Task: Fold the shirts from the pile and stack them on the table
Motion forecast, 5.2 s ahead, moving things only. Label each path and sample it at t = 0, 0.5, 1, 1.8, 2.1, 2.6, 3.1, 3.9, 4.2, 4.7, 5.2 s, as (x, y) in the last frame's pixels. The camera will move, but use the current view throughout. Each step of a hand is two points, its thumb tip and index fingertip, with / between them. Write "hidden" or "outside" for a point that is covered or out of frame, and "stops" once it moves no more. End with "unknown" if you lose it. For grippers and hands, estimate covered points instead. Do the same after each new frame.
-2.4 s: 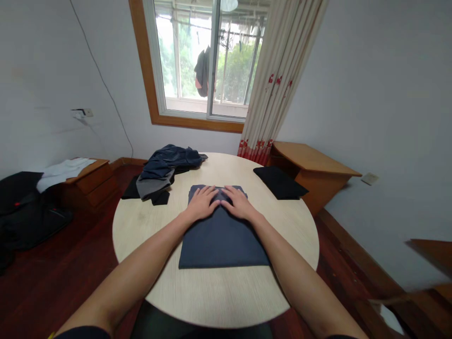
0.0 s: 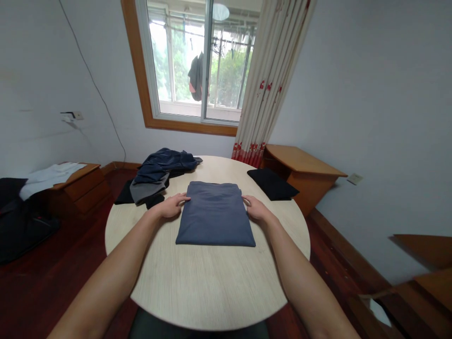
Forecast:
slate blue-gray folded shirt: (215, 213) (217, 211) (212, 194) (214, 198) (214, 199) (215, 206) (213, 205) (207, 219) (206, 220) (210, 227) (212, 228)
left hand: (185, 208)/(191, 199) (195, 212)/(199, 212) unknown
right hand: (241, 207)/(239, 196) (240, 216)/(232, 212) (240, 194)/(242, 198) (236, 200)/(244, 203) (239, 202)/(245, 202) (222, 201)/(221, 192) (222, 201)/(227, 193) (227, 204)/(237, 216) (225, 204)/(232, 214) (225, 200)/(230, 189) (225, 202)/(222, 195)

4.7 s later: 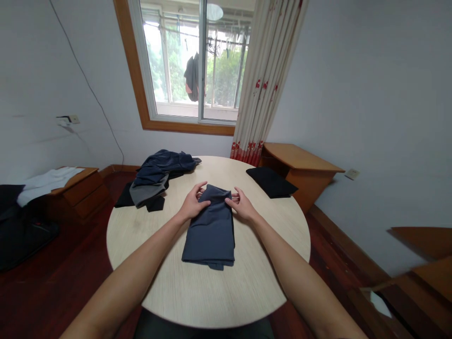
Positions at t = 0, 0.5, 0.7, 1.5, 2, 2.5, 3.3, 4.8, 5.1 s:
slate blue-gray folded shirt: (211, 227) (213, 227) (213, 230) (224, 221) (215, 215) (212, 213) (232, 230) (234, 221) (235, 221)
left hand: (211, 202)/(206, 183) (209, 191)/(209, 188) (211, 193)/(209, 192) (216, 217)/(217, 209) (202, 209)/(191, 207) (193, 208)/(188, 204) (213, 205)/(217, 195) (212, 202)/(211, 210) (212, 198)/(208, 210)
right hand: (225, 199)/(230, 188) (225, 202)/(222, 194) (227, 199)/(224, 195) (240, 188)/(242, 190) (236, 199)/(234, 194) (230, 202)/(234, 207) (221, 209)/(220, 207) (230, 199)/(231, 199) (230, 198)/(230, 198)

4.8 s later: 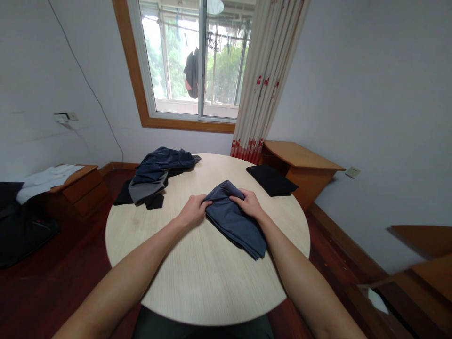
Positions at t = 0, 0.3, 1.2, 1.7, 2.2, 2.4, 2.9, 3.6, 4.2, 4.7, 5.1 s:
slate blue-gray folded shirt: (234, 219) (235, 219) (257, 206) (265, 184) (270, 172) (271, 173) stops
navy button-up collared shirt: (163, 162) (163, 162) (163, 162) (163, 162) (163, 162) (163, 162) (163, 162) (163, 162) (173, 169) (180, 175) (180, 174)
left hand: (212, 201)/(211, 208) (212, 196)/(207, 208) (213, 204)/(214, 202) (217, 210)/(218, 212) (217, 213)/(219, 215) (219, 215)/(220, 218) (173, 187)/(173, 184) (164, 179)/(161, 180) (211, 198)/(209, 184) (215, 205)/(219, 203) (208, 202)/(213, 202)
right hand: (230, 197)/(230, 197) (230, 196)/(230, 196) (262, 185)/(263, 184) unknown

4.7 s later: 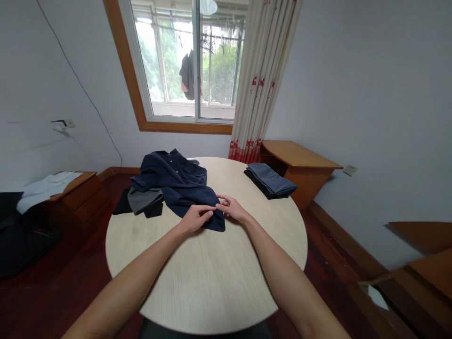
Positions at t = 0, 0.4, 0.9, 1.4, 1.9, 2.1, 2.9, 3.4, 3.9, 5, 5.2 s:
navy button-up collared shirt: (178, 182) (178, 181) (185, 183) (188, 186) (191, 192) (191, 191) (196, 200) (199, 214) (213, 217) (206, 239) (207, 255)
left hand: (213, 212)/(217, 209) (206, 208)/(211, 208) (190, 200)/(190, 194) (188, 190)/(185, 188) (205, 209)/(203, 199) (201, 203)/(201, 199) (165, 187)/(167, 191) (188, 203)/(186, 203) (198, 227)/(193, 204) (207, 228)/(200, 207) (201, 253)/(206, 219)
right hand: (215, 207)/(214, 196) (216, 214)/(211, 200) (235, 199)/(229, 196) (220, 212)/(215, 208) (216, 211)/(211, 199) (218, 206)/(215, 206) (226, 202)/(227, 204) (223, 210)/(224, 200) (245, 209)/(241, 207) (231, 218)/(228, 217) (235, 227)/(234, 227)

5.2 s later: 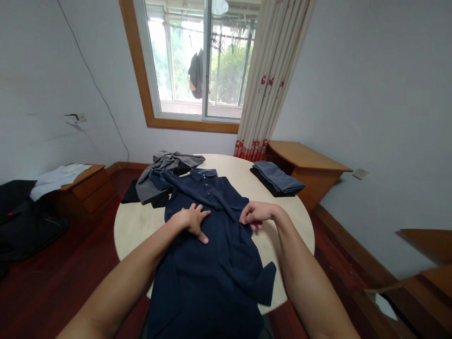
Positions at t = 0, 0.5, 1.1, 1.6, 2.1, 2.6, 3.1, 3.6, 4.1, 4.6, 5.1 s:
navy button-up collared shirt: (211, 247) (212, 248) (213, 247) (210, 251) (210, 252) (211, 250) (222, 223) (217, 216) (216, 211) (216, 202) (217, 206)
left hand: (206, 244)/(211, 212) (204, 213)/(196, 213) (211, 213)/(208, 195) (202, 216)/(194, 200) (175, 185)/(170, 178) (174, 181)/(171, 181) (171, 159)/(172, 158) (190, 164)/(189, 158) (194, 241)/(194, 233) (179, 223)/(175, 226) (166, 214)/(161, 218)
right hand: (240, 220)/(239, 221) (231, 200)/(232, 199) (231, 198)/(233, 189) (239, 199)/(243, 200) (261, 203)/(262, 195) (267, 183)/(264, 179) (273, 159)/(271, 157) (253, 168)/(255, 163) (257, 220)/(253, 220) (267, 204)/(267, 206) (264, 226)/(261, 217)

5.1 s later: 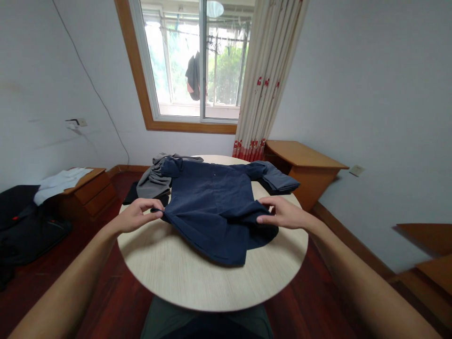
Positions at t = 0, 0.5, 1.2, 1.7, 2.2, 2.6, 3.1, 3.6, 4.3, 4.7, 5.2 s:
navy button-up collared shirt: (214, 204) (212, 211) (218, 226) (219, 226) (218, 226) (217, 232) (217, 227) (217, 223) (219, 226) (217, 217) (217, 207)
left hand: (165, 213)/(161, 217) (172, 248)/(172, 244) (164, 264)/(165, 265) (211, 282)/(211, 272) (202, 304)/(199, 298) (217, 265)/(217, 267) (199, 192)/(197, 186) (178, 176)/(173, 172) unknown
right hand: (258, 223)/(256, 214) (263, 238)/(256, 239) (290, 244)/(288, 243) (247, 276)/(246, 271) (235, 209)/(232, 200) (236, 217)/(236, 210) (227, 191)/(229, 185) (255, 177)/(259, 173) (273, 177)/(277, 171) (231, 173)/(233, 169) (235, 168)/(232, 167)

